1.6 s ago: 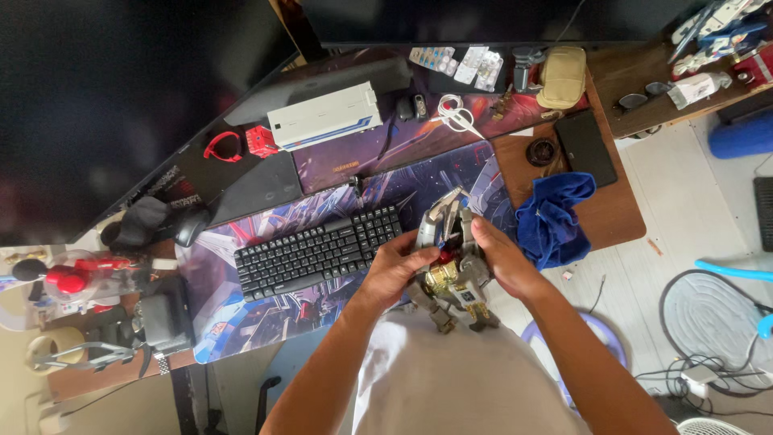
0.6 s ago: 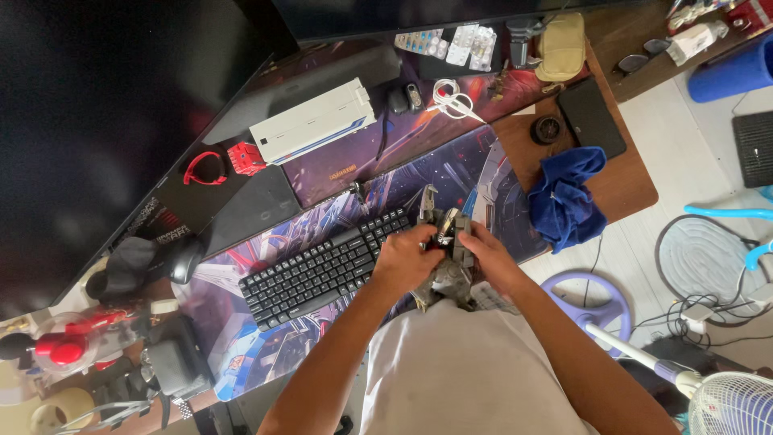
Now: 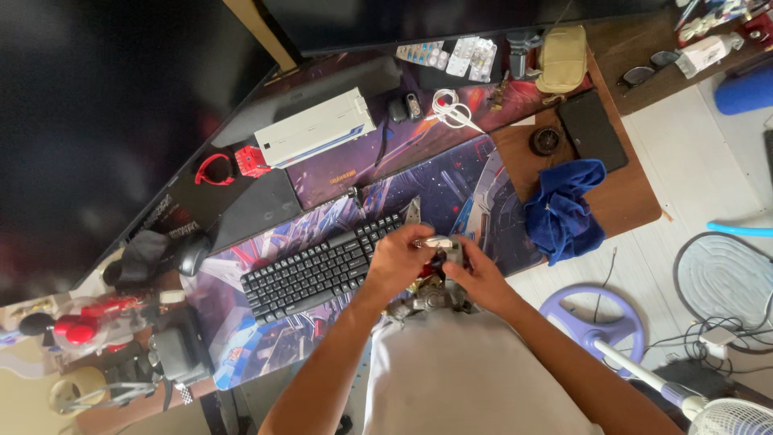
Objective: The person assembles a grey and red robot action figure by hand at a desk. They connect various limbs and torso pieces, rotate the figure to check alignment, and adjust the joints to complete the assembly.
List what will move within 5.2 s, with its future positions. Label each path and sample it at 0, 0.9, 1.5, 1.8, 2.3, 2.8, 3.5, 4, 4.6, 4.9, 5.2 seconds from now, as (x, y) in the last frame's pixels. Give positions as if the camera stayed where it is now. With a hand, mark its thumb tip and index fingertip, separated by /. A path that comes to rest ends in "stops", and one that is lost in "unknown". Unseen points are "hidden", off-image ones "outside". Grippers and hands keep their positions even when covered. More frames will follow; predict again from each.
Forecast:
left hand: (432, 249)/(430, 234) (378, 201)/(373, 195) (399, 232)/(403, 207) (400, 223)/(403, 208) (394, 221)/(398, 204) (414, 232)/(414, 218) (416, 231)/(416, 219) (416, 233)/(418, 220) (413, 224)/(411, 213) (412, 229)/(408, 206) (419, 236)/(413, 216)
right hand: (447, 267)/(446, 242) (440, 274)/(432, 249) (443, 271)/(436, 245) (444, 272)/(437, 246) (445, 271)/(438, 246) (427, 227)/(427, 215) (428, 228)/(439, 223) (430, 242)/(442, 223) (431, 220)/(444, 199) (439, 258)/(438, 239) (444, 251)/(439, 225)

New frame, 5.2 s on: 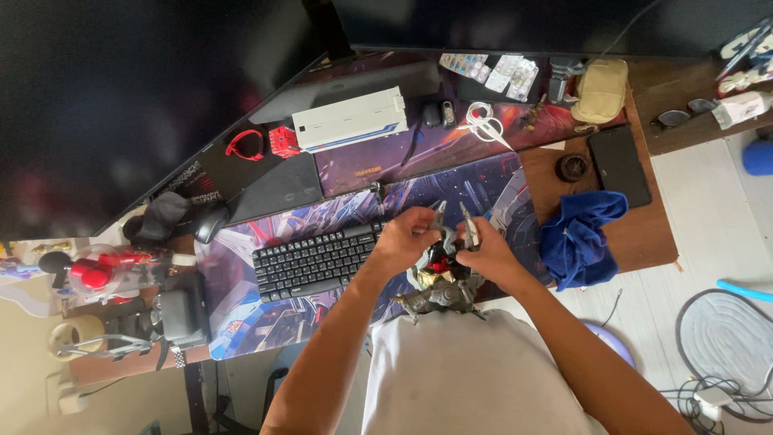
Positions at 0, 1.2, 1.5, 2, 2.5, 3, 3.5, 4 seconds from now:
grey and red robot action figure: (441, 269) (449, 273) (451, 268) (444, 247) (456, 254) (484, 267) (493, 267) (492, 266)
left hand: (438, 235)/(435, 215) (456, 232)/(457, 227) (447, 213)/(452, 209) (437, 219)/(429, 196) (416, 251)/(395, 243) (444, 270)/(436, 260) (481, 278)/(449, 257) (476, 276)/(458, 253)
right hand: (460, 255)/(459, 229) (478, 236)/(472, 214) (474, 226)/(472, 197) (455, 223)/(471, 184) (491, 251)/(535, 228) (509, 308)/(495, 297) (512, 292)/(507, 285) (506, 285)/(480, 281)

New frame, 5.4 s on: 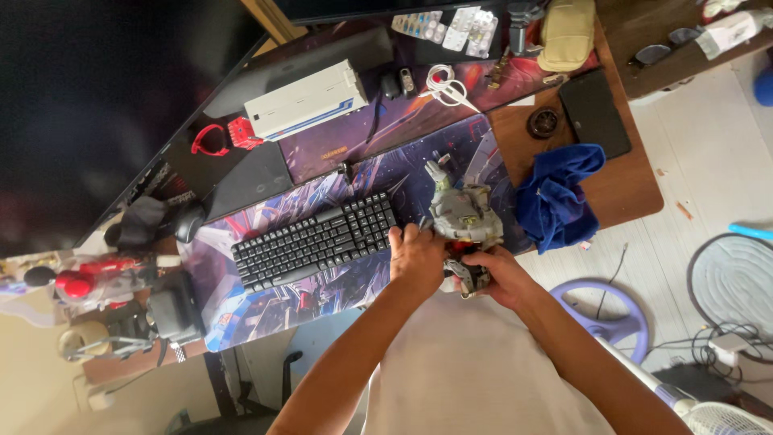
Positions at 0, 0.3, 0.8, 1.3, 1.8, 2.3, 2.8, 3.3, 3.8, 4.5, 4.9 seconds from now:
grey and red robot action figure: (464, 230) (456, 233) (462, 245) (460, 243) (450, 235) (444, 218) (449, 204) (465, 201) (463, 202) (465, 191) (469, 184)
left hand: (443, 257)/(440, 247) (449, 257)/(441, 254) (452, 271)/(441, 265) (448, 273)/(441, 264) (425, 257)/(426, 250) (433, 253)/(417, 238) (441, 234)/(417, 219) (455, 230)/(436, 219) (437, 226)/(429, 219) (453, 209)/(436, 198) (455, 213)/(439, 197)
right hand: (466, 257)/(455, 249) (482, 231)/(456, 244) (479, 235)/(466, 234) (474, 228)/(460, 231) (469, 213)/(452, 216) (465, 202)/(450, 203) (464, 187)/(453, 190) (476, 203)/(457, 187) (480, 197)/(463, 191) (474, 187)/(464, 182) (484, 189)/(471, 179)

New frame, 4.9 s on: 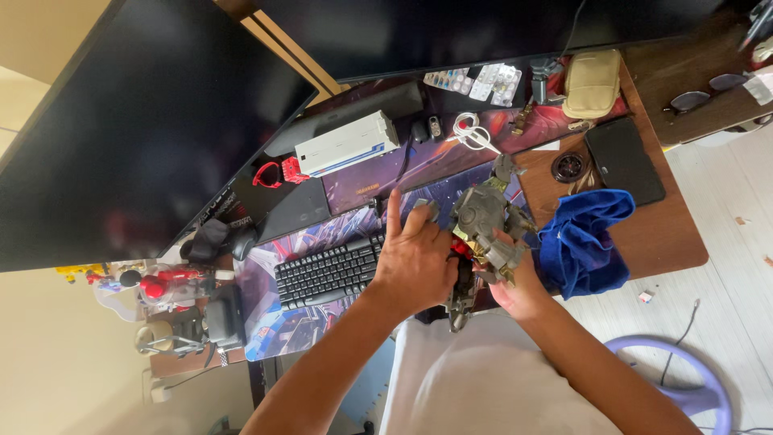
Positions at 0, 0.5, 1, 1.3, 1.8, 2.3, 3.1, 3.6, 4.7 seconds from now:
grey and red robot action figure: (478, 234) (483, 230) (491, 222) (504, 209) (513, 207) (507, 209) (499, 227) (479, 230) (479, 238)
left hand: (454, 261)/(441, 245) (455, 252)/(450, 245) (487, 265)/(458, 224) (465, 244)/(450, 224) (477, 233)/(439, 215) (471, 242)/(444, 229) (462, 261)/(465, 259) (443, 270)/(448, 287) (470, 279)/(441, 251)
right hand: (499, 239)/(488, 228) (490, 234)/(489, 229) (507, 221)/(496, 214) (532, 212)/(521, 205) (544, 215)/(530, 205) (539, 220)/(527, 210) (534, 248)/(520, 208) (490, 243)/(490, 202) (494, 245)/(477, 240)

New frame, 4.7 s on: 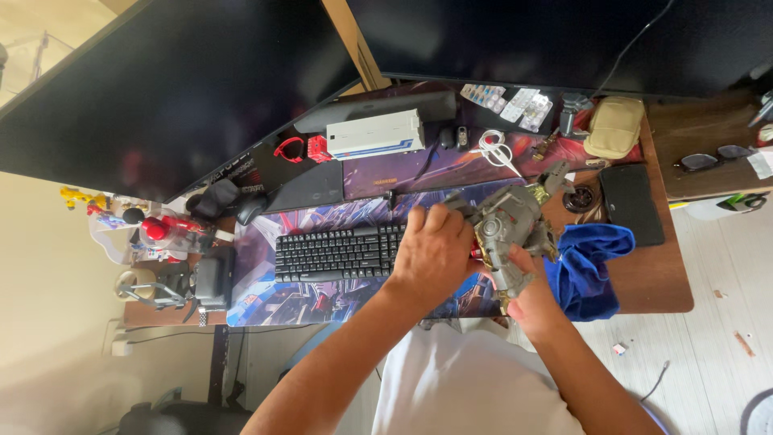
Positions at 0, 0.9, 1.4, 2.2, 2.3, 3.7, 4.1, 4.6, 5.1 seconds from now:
grey and red robot action figure: (498, 236) (502, 227) (501, 227) (497, 226) (498, 226) (517, 225) (521, 222) (518, 218) (510, 222)
left hand: (487, 268)/(464, 238) (496, 269)/(475, 205) (490, 259)/(476, 209) (485, 256)/(466, 216) (486, 255)/(461, 211) (506, 247)/(488, 230) (514, 246)/(495, 224) (507, 261)/(486, 235) (485, 256)/(485, 242)
right hand: (508, 247)/(491, 242) (521, 238)/(499, 230) (522, 240)/(507, 230) (513, 240)/(497, 230) (515, 241)/(496, 227) (527, 240)/(504, 240) (526, 235)/(515, 234) (533, 236)/(516, 231) (519, 233)/(515, 223)

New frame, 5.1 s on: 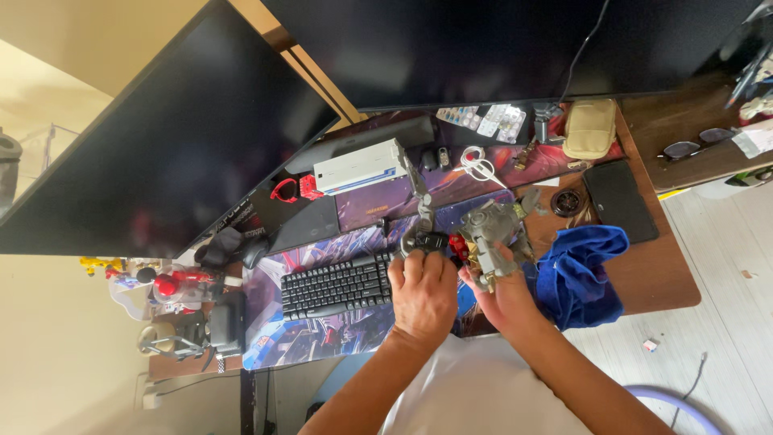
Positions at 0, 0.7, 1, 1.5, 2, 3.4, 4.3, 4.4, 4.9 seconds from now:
grey and red robot action figure: (473, 242) (471, 247) (465, 252) (467, 250) (471, 250) (481, 271) (489, 278) (491, 280) (496, 280)
left hand: (448, 279)/(446, 266) (464, 283)/(436, 252) (451, 281)/(429, 251) (450, 272)/(432, 251) (464, 279)/(444, 267) (423, 288)/(411, 262) (455, 332)/(453, 330) (464, 333)/(462, 327) (465, 292)/(470, 297)
right hand: (489, 249)/(485, 241) (481, 257)/(471, 245) (477, 257)/(464, 249) (482, 255)/(470, 249) (487, 252)/(478, 252) (486, 253)/(478, 255) (482, 328)/(533, 313) (482, 325)/(528, 319) (489, 337)/(511, 324)

